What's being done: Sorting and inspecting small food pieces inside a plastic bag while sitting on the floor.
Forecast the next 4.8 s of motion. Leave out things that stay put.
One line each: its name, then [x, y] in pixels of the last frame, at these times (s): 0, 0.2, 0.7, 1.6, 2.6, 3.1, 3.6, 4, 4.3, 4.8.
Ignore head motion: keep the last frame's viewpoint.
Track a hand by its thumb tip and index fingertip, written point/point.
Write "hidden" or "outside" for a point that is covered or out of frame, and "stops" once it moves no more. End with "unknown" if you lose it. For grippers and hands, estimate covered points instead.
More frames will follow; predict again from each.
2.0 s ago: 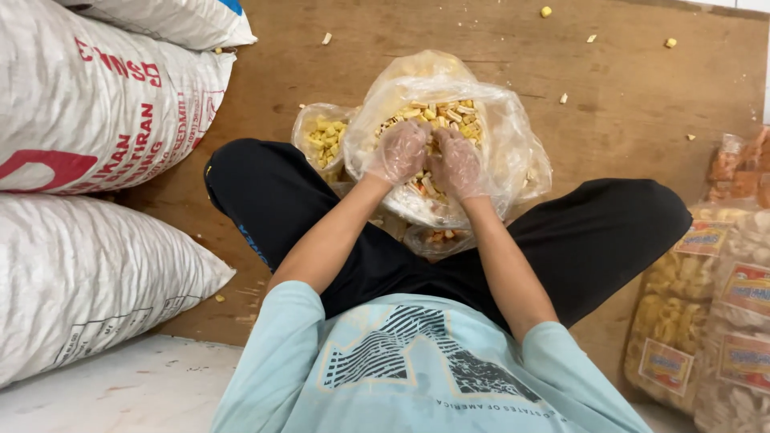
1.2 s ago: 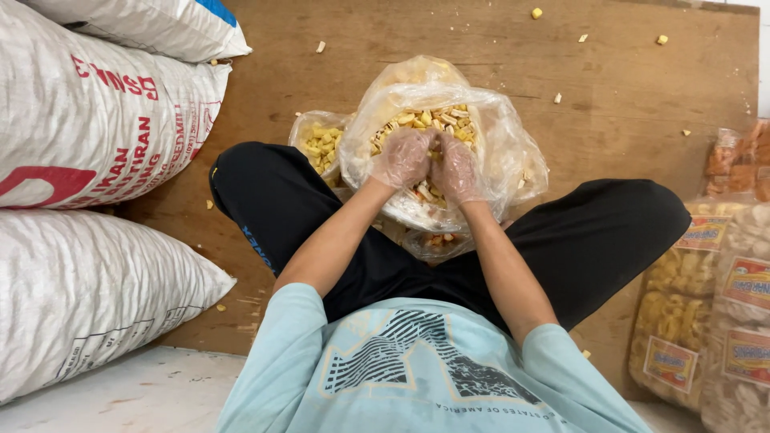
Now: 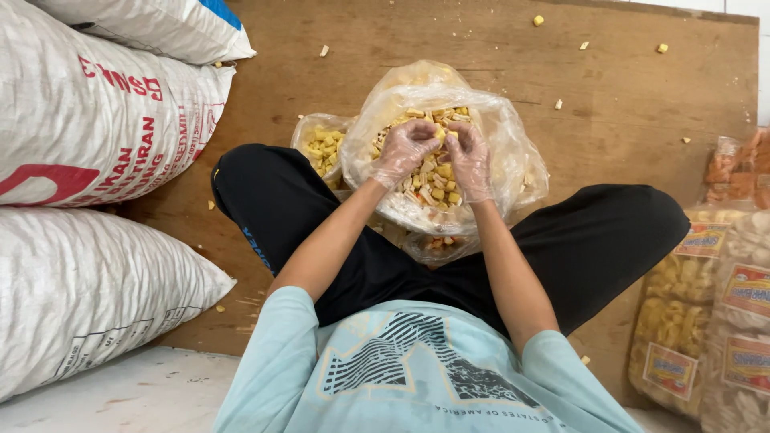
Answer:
yellow snack piece: [442, 132] [443, 131] [435, 130] [369, 133] hidden hidden hidden hidden hidden hidden
left hand: [447, 144]/[438, 126] [442, 139]/[438, 122] [446, 138]/[439, 122] [371, 141]/[363, 125] [285, 122]/[270, 106] [331, 111]/[329, 96] [435, 159]/[443, 152] [425, 181]/[428, 179] [419, 189]/[423, 179] [420, 189]/[418, 187]
right hand: [447, 135]/[449, 123] [448, 136]/[451, 123] [437, 137]/[440, 123] [364, 146]/[376, 128] [304, 107]/[293, 95] [339, 108]/[340, 105] [428, 170]/[438, 167] [431, 184]/[437, 180] [433, 184]/[438, 178] [428, 178]/[431, 174]

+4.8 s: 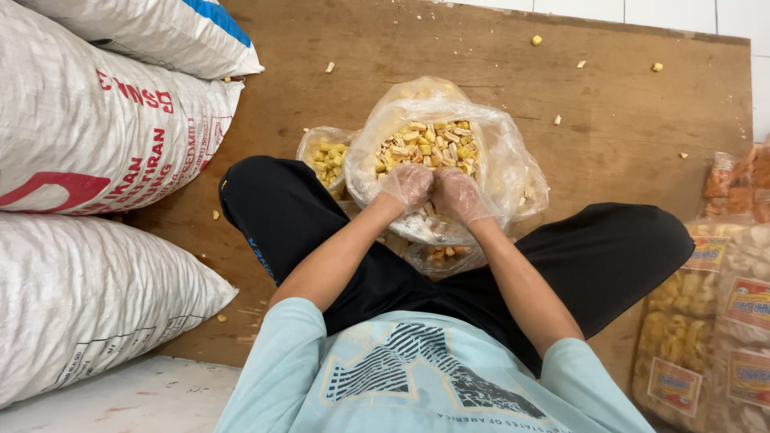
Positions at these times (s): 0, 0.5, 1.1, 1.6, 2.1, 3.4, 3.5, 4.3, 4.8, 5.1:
yellow snack piece: hidden [439, 167] [445, 154] [451, 146] [453, 150] [439, 149] [435, 149] [330, 144] hidden hidden
left hand: [421, 201]/[420, 199] [428, 183]/[427, 185] [439, 159]/[438, 157] [432, 148]/[433, 140] [421, 161]/[432, 142] [447, 152]/[441, 148] [441, 149]/[438, 146] [332, 148]/[327, 131] [291, 126]/[274, 111] [302, 123]/[299, 116]
right hand: [430, 191]/[432, 187] [428, 176]/[429, 166] [439, 159]/[447, 143] [449, 150]/[458, 136] [452, 153]/[459, 141] [442, 151]/[444, 144] [433, 154]/[436, 143] [332, 152]/[332, 136] [303, 125]/[295, 109] [322, 123]/[318, 113]

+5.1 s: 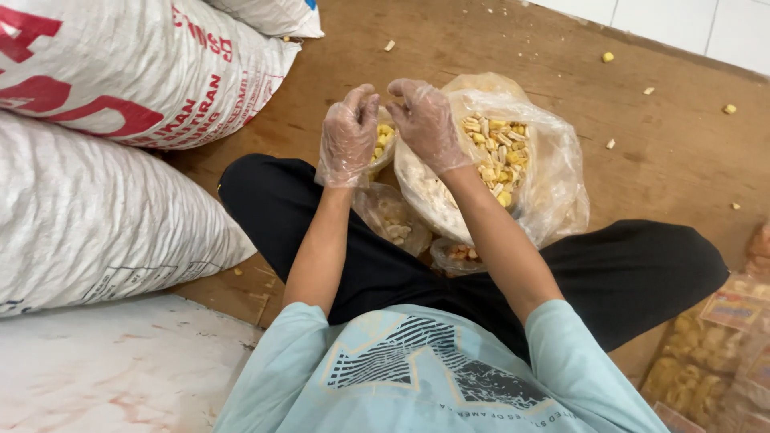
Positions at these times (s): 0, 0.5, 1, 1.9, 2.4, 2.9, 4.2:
left hand: [376, 99]/[373, 91] [470, 145]/[470, 140] [465, 181]/[463, 182] [463, 179]/[461, 175] [466, 181]/[461, 177] [469, 183]/[460, 176] [460, 182]/[452, 180]
right hand: [392, 102]/[392, 92] [458, 167]/[465, 160] [469, 193]/[473, 184] [453, 200]/[457, 193] [559, 232]/[550, 228] [468, 197]/[453, 202] [486, 185]/[498, 169]

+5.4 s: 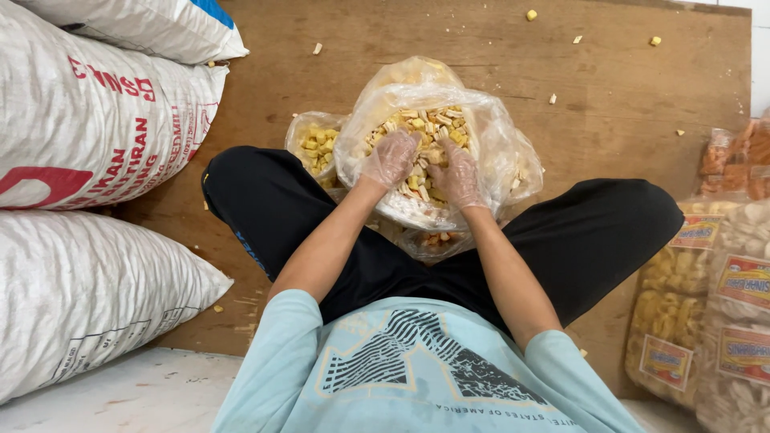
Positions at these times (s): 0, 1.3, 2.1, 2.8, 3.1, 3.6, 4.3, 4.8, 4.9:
yellow snack piece: hidden hidden [413, 119] [278, 112] hidden hidden hidden hidden hidden
left hand: [406, 161]/[409, 155] [408, 150]/[407, 147] [414, 131]/[410, 118] [274, 121]/[266, 112] [266, 115]/[252, 102] [317, 94]/[312, 84] [422, 147]/[426, 136] [411, 154]/[413, 148] [410, 152]/[412, 148]
right hand: [425, 168]/[432, 145] [426, 102]/[433, 107] [418, 122]/[412, 104] [292, 109]/[277, 96] [288, 102]/[277, 79] [368, 94]/[368, 88] [461, 148]/[462, 144] [447, 145]/[459, 141] [444, 147]/[455, 141]

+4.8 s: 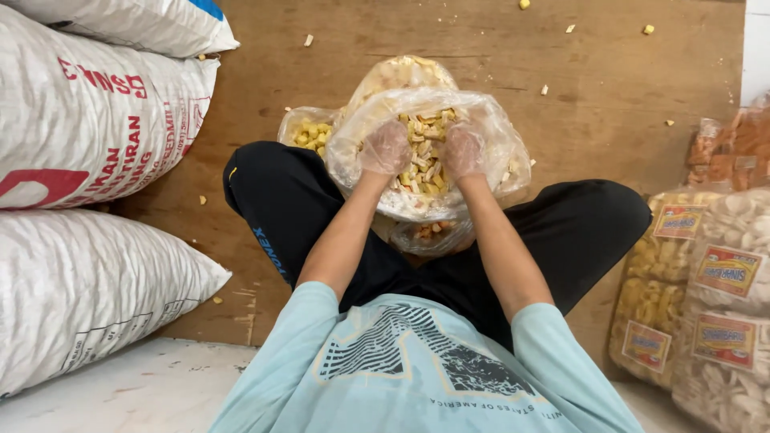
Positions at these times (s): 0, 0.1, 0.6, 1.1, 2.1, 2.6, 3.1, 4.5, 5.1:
large clear plastic bag of snack pieces: [425, 144] [424, 144] [420, 149] [410, 150] stops
yellow snack piece: hidden hidden hidden [407, 134] [393, 141] [389, 142] [383, 145] [344, 131] hidden
left hand: [401, 148]/[403, 142] [400, 146]/[402, 142] [397, 137]/[397, 137] [406, 138]/[408, 127] [388, 140]/[395, 135] [386, 139]/[385, 140] [381, 139]/[376, 156] [343, 139]/[346, 125] [259, 123]/[246, 111]
right hand: [434, 141]/[446, 136] [432, 143]/[443, 137] [429, 144]/[432, 133] [407, 142]/[408, 131] [394, 145]/[395, 134] [387, 155]/[385, 139] [376, 153]/[376, 138] [349, 142]/[349, 130] [286, 113]/[270, 98]

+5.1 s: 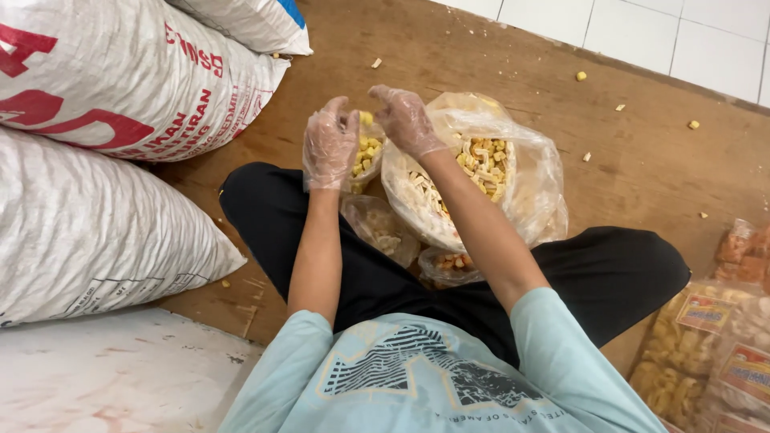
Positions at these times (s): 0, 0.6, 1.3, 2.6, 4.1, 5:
yellow snack piece: hidden hidden hidden hidden [480, 156] [365, 103]
left hand: [356, 114]/[348, 101] [412, 125]/[414, 110] [467, 197]/[470, 191] [461, 198]/[473, 187] [478, 160]/[478, 150] [365, 106]/[357, 91]
right hand: [375, 113]/[366, 96] [443, 168]/[446, 158] [477, 205]/[482, 170] [474, 189]/[484, 176] [480, 164]/[491, 151] [370, 109]/[370, 95]

